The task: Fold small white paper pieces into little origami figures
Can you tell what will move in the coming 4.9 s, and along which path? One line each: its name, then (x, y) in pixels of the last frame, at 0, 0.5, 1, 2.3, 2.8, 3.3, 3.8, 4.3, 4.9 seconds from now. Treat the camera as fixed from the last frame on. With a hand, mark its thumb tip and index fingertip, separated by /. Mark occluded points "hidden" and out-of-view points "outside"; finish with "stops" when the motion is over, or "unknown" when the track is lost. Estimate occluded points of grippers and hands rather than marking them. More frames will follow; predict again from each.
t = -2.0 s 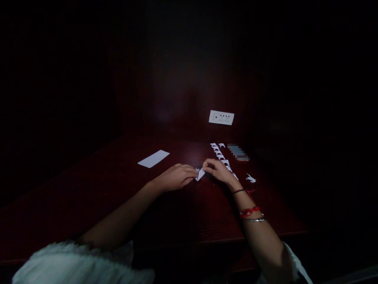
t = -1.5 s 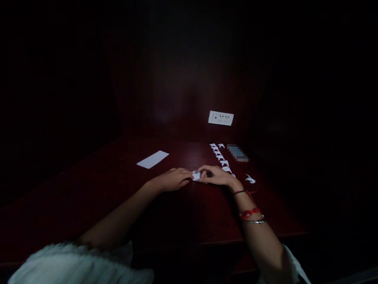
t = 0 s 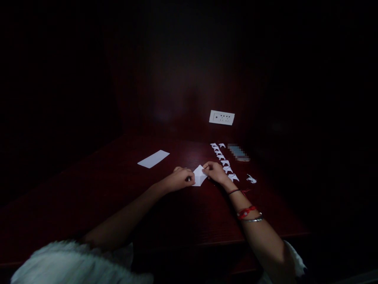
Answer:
small folded white paper: (199, 176) (196, 178) (194, 174) (194, 176) (192, 177) (193, 177) (193, 173) (195, 167) (196, 167)
left hand: (195, 182)/(194, 184) (194, 178)/(194, 168) (189, 172)/(190, 174) (190, 174)/(193, 170) (190, 173)/(192, 170) (188, 175)/(191, 172) (193, 172)/(193, 171) (193, 166)/(196, 166) (194, 166)/(194, 167)
right hand: (205, 171)/(203, 170) (203, 172)/(202, 165) (197, 175)/(201, 156) (199, 176)/(197, 171) (197, 177)/(197, 174) (198, 176)/(195, 172) (198, 172)/(195, 167) (197, 165)/(195, 164) (200, 164)/(197, 166)

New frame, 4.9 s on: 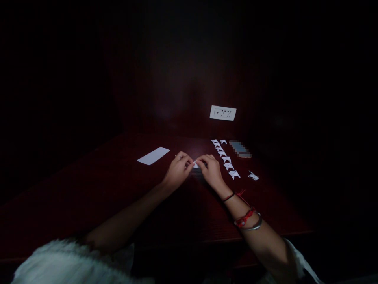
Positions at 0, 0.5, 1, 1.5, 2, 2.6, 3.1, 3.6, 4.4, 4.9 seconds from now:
small folded white paper: (196, 165) (194, 170) (190, 174) (191, 173) (193, 171) (196, 171) (191, 175) stops
left hand: (193, 163)/(193, 165) (193, 165)/(192, 165) (192, 170)/(192, 168) (192, 171)/(192, 169) (191, 166)/(191, 167) (191, 171)/(193, 165) (188, 174)/(191, 170) (184, 180)/(194, 177) stops
right hand: (199, 161)/(196, 163) (198, 163)/(196, 164) (194, 170)/(193, 163) (196, 170)/(194, 169) (200, 165)/(198, 168) (202, 164)/(200, 167) (197, 174)/(193, 176) unknown

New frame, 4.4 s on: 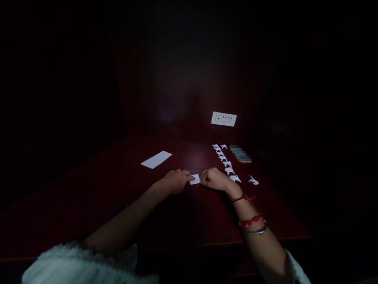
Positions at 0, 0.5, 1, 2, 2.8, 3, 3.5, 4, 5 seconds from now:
right hand: (204, 182)/(202, 185) (203, 182)/(199, 182) (200, 184)/(197, 182) (199, 181)/(196, 180) (201, 173)/(201, 176) (202, 173)/(201, 175) (202, 174)/(201, 175) (201, 176)/(199, 176) (205, 180)/(201, 179)

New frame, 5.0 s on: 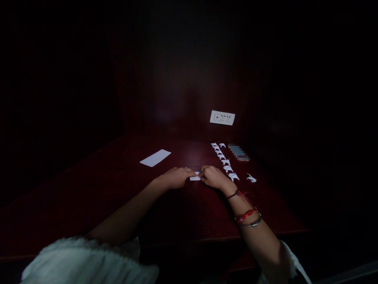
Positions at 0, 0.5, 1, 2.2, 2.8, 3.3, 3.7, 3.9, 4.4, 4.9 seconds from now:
left hand: (185, 178)/(199, 176) (186, 177)/(198, 177) (185, 176)/(197, 175) (195, 178)/(197, 175) (187, 180)/(200, 179) stops

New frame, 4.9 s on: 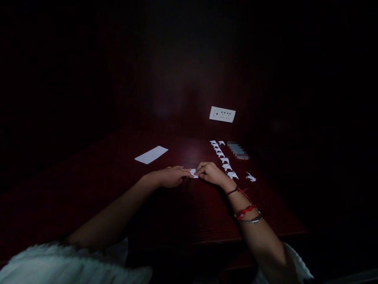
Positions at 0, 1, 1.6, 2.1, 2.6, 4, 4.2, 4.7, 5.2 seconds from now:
right hand: (200, 175)/(194, 177) (203, 177)/(196, 178) (205, 177)/(199, 175) (201, 178)/(193, 176) (204, 174)/(198, 173) (199, 170)/(199, 172) (199, 170)/(199, 171) (200, 171)/(199, 170) (202, 176)/(195, 177)

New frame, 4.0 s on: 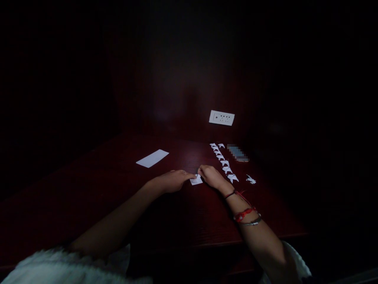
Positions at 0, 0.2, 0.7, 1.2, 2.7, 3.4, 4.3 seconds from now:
right hand: (200, 173)/(200, 174) (200, 173)/(200, 174) (201, 174)/(199, 173) (202, 179)/(196, 180) (199, 174)/(198, 175) (202, 179)/(194, 180) (204, 179)/(197, 179)

